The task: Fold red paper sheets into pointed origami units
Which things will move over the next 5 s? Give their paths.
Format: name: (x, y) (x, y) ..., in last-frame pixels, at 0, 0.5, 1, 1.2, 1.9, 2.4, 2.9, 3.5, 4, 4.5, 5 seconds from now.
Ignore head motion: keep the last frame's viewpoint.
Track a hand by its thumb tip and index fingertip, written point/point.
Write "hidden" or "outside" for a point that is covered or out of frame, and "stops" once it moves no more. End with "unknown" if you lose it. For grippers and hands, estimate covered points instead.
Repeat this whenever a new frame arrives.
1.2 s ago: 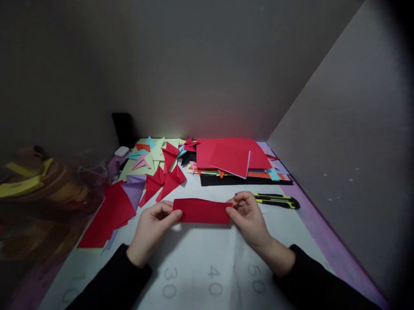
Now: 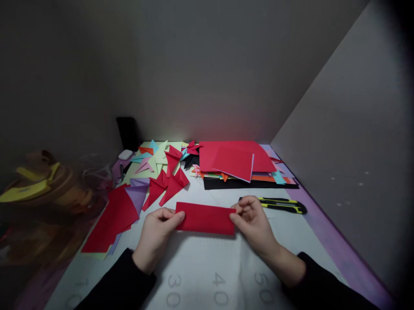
folded red paper rectangle: (206, 219) (206, 218) (203, 227) (205, 228) (203, 227) (206, 227) (205, 229) (205, 227) (203, 227) (198, 221) (201, 214)
left hand: (185, 212)/(175, 223) (185, 212)/(169, 216) (178, 227)/(179, 226) (181, 227)/(196, 225) (191, 224)/(202, 226) (189, 232)/(203, 227) (193, 234)/(206, 223) (190, 242)/(198, 211) (192, 250)/(187, 218) (183, 215)/(183, 212) (179, 212)/(177, 210)
right hand: (231, 212)/(241, 206) (230, 210)/(240, 203) (228, 219)/(221, 213) (227, 218)/(217, 218) (212, 252)/(205, 243) (188, 266)/(179, 246) (227, 255)/(222, 239) (195, 293)/(190, 242) (237, 244)/(233, 238) (224, 217)/(226, 200) (229, 217)/(231, 205)

